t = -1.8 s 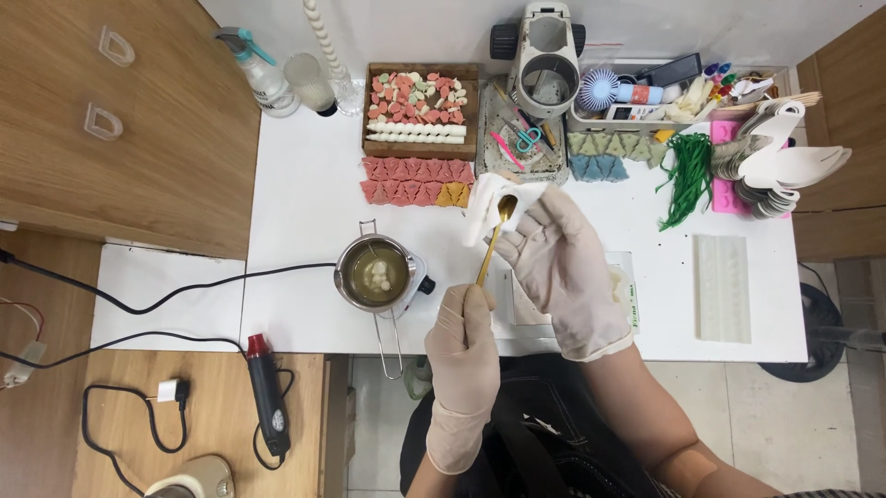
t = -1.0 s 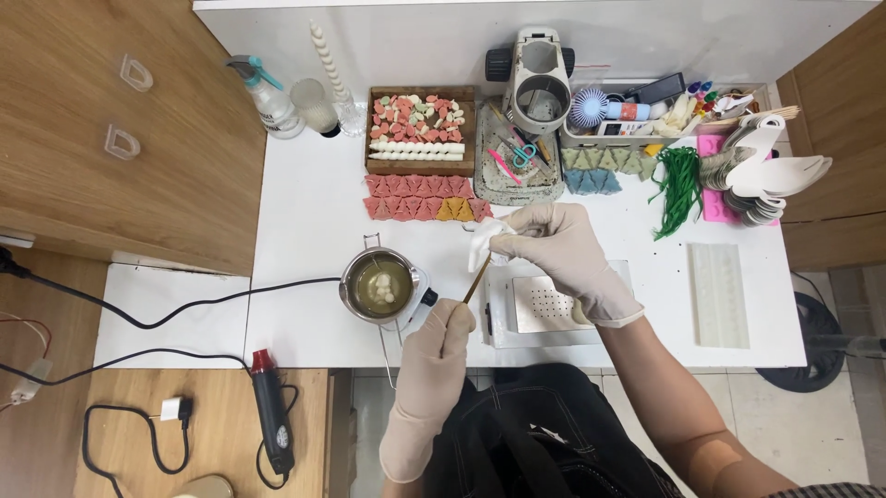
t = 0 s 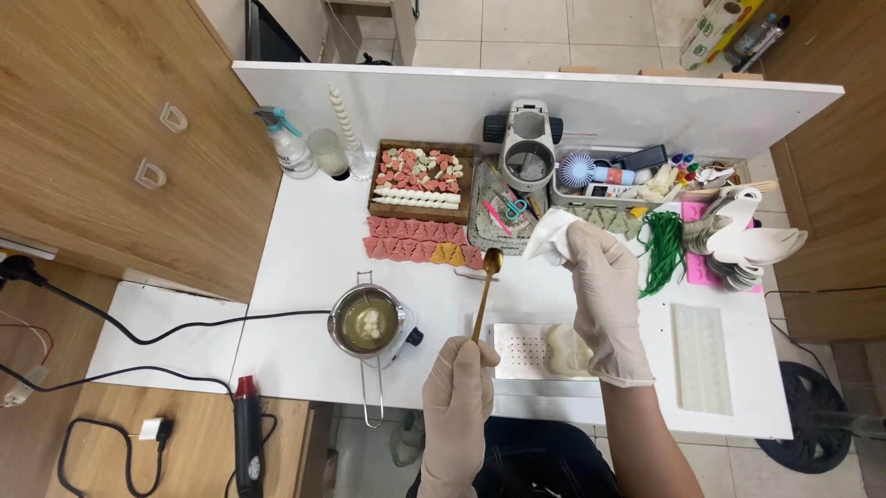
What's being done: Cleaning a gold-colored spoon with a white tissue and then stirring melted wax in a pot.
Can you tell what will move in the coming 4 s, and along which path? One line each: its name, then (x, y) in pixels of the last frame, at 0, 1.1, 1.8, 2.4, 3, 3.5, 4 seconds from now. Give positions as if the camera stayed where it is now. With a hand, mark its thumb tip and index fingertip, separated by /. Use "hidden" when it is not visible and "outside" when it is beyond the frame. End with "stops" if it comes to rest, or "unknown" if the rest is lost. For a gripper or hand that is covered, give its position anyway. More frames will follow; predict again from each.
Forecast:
gold long-handled spoon: (482, 307) (565, 296) (595, 311) (577, 331) (560, 324) (541, 308) (538, 303)
white tissue: (551, 235) (627, 286) (616, 289) (608, 306) (588, 296) (613, 267) (553, 269)
left hand: (470, 348)/(496, 366) (542, 323)/(556, 304) (566, 330)/(569, 315) (563, 347)/(564, 333) (550, 342)/(555, 324) (523, 331)/(539, 360) (526, 331)/(532, 348)
right hand: (579, 231)/(566, 225) (666, 297)/(642, 302) (642, 293)/(633, 286) (637, 296)/(624, 291) (619, 285)/(607, 285) (654, 284)/(624, 285) (572, 271)/(567, 266)

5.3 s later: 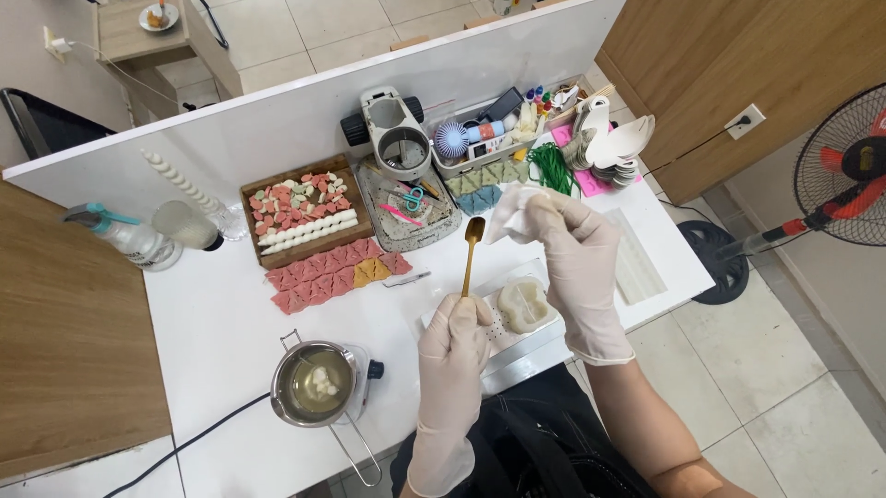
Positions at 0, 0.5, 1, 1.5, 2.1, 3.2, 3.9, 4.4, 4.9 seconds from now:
gold long-handled spoon: (467, 277) (482, 281) (482, 283) (487, 281) (499, 281) (497, 282) (486, 280) (491, 281) (484, 275)
white tissue: (514, 214) (498, 240) (534, 209) (511, 238) (514, 244) (507, 243) (514, 243) (485, 257) (475, 284)
left hand: (466, 306)/(486, 325) (481, 306)/(497, 321) (477, 309)/(487, 314) (484, 305)/(502, 326) (499, 304)/(506, 297) (499, 307)/(511, 308) (486, 306)/(503, 325) (494, 304)/(510, 323) (483, 301)/(501, 325)
right hand: (536, 205)/(527, 194) (508, 231)/(503, 222) (543, 197)/(538, 197) (521, 231)/(510, 216) (523, 231)/(515, 232) (519, 232)/(513, 231) (529, 228)/(510, 214) (502, 243)/(495, 236) (485, 265)/(475, 265)

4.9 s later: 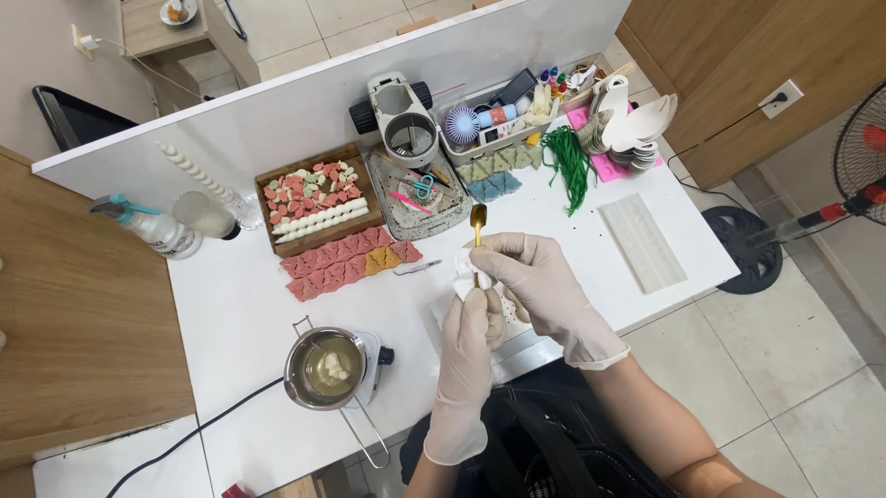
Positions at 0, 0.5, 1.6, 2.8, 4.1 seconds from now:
gold long-handled spoon: (478, 266) (467, 249) (458, 249) (466, 234) (481, 260)
white tissue: (469, 274) (457, 264) (451, 264) (458, 255) (489, 197)
left hand: (476, 291)/(495, 315) (472, 288)/(487, 292) (456, 293)/(477, 312) (468, 295)/(480, 302) (483, 306)/(481, 304)
right hand: (479, 255)/(470, 255) (469, 251)/(462, 253) (462, 270)/(447, 232) (477, 252)/(464, 242) (492, 191)/(487, 189)

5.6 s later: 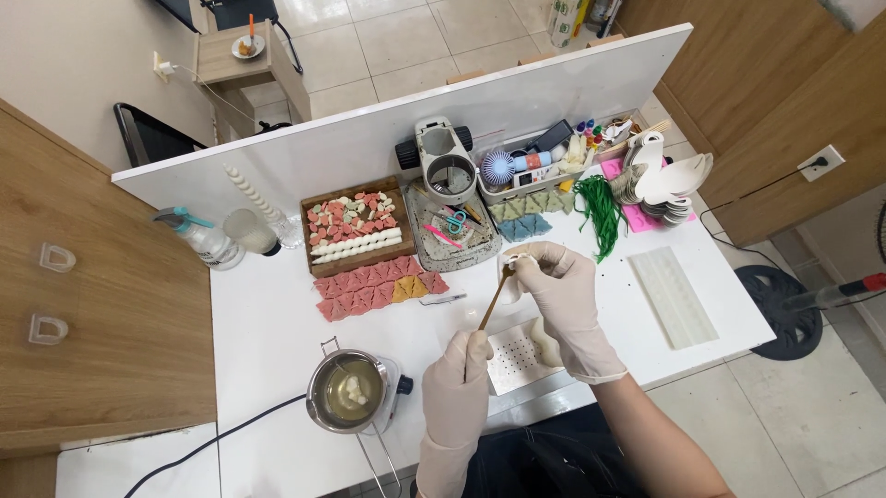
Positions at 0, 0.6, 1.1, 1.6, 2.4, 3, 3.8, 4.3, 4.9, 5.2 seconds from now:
gold long-handled spoon: (487, 314) (488, 315) (482, 316) (455, 304) (481, 319) (464, 330) (481, 323) (484, 322) (484, 316) (489, 322)
white tissue: (512, 274) (509, 276) (504, 274) (496, 266) (505, 275) (540, 256) (517, 285) (516, 271) (519, 284) (521, 289)
left hand: (481, 338)/(485, 352) (480, 343)/(485, 363) (475, 341)/(481, 364) (445, 332)/(462, 358) (476, 347)/(473, 355) (456, 365)/(452, 388) (465, 358)/(472, 377) (473, 360)/(466, 379) (466, 361)/(478, 383) (473, 360)/(474, 385)
right hand: (518, 260)/(510, 260) (516, 263)/(505, 261) (510, 261)/(500, 261) (511, 257)/(499, 244) (507, 264)/(500, 265) (542, 249)/(538, 252) (517, 273)/(512, 272) (516, 263)/(517, 264) (524, 264)/(517, 259) (519, 278)/(516, 275)

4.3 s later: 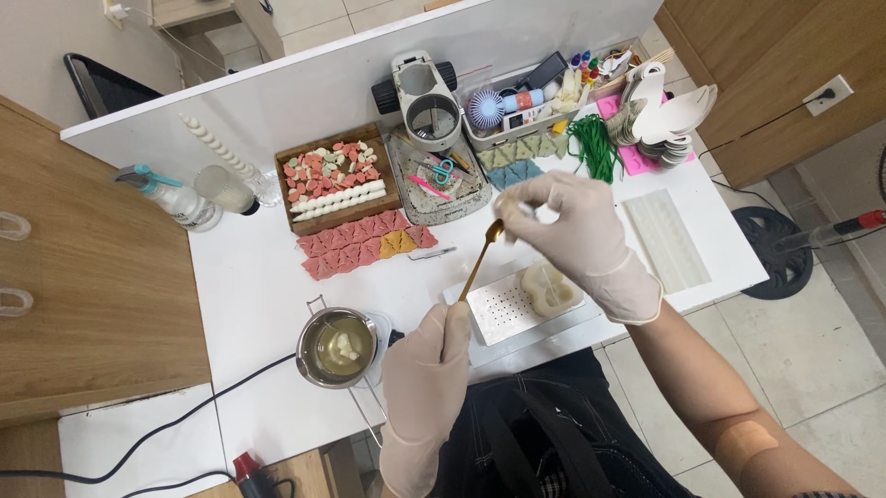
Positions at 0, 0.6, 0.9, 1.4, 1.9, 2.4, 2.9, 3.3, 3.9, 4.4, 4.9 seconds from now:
gold long-handled spoon: (473, 273) (473, 266) (478, 273) (478, 269) (472, 264) (489, 268) (502, 276) (499, 273) (503, 274) (482, 268) (485, 246)
white tissue: (507, 217) (509, 230) (512, 236) (520, 200) (513, 244) (530, 260) (536, 264) (535, 267) (535, 268) (542, 196) (482, 242)
left hand: (462, 312)/(456, 331) (455, 313)/(469, 335) (462, 311)/(465, 337) (465, 314)/(467, 336) (455, 319)/(466, 347) (472, 327)/(477, 343) (494, 328)/(487, 340) (490, 329)/(483, 343) (494, 332)/(486, 343) (466, 322)/(485, 350) (478, 291)/(492, 316)
right hand: (506, 208)/(507, 209) (515, 208)/(507, 204) (509, 224)/(506, 221) (525, 186)/(518, 182) (521, 212)/(505, 197) (530, 221)/(520, 211) (535, 221)/(527, 213) (530, 222)/(525, 214) (536, 221)/(529, 216) (545, 181)/(555, 144) (527, 219)/(486, 206)

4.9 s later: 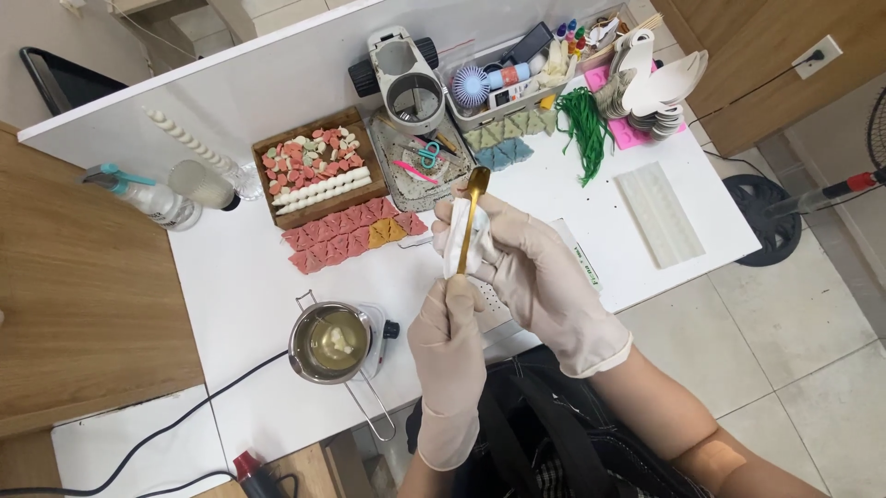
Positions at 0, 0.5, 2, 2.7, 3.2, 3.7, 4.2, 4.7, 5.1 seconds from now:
gold long-handled spoon: (467, 238) (460, 242) (461, 204) (453, 204) (445, 213) (437, 212) (446, 212) (425, 203) (398, 222)
white tissue: (462, 235) (462, 223) (459, 166) (440, 235) (434, 249) (430, 248) (438, 187) (437, 246) (433, 269)
left hand: (461, 284)/(477, 309) (456, 279)/(469, 286) (453, 269)/(466, 282) (444, 273)/(464, 290) (442, 280)/(457, 291) (441, 280)/(455, 293) (441, 276)/(458, 294) (384, 242)/(413, 236) (392, 208)/(412, 206)
right hand: (507, 209)/(465, 197) (470, 216)/(448, 218) (463, 173)/(445, 179) (453, 231)/(443, 236) (450, 244)/(443, 262) (446, 241)/(441, 252) (448, 183)/(440, 196) (449, 244)/(441, 249) (439, 271)/(442, 278)

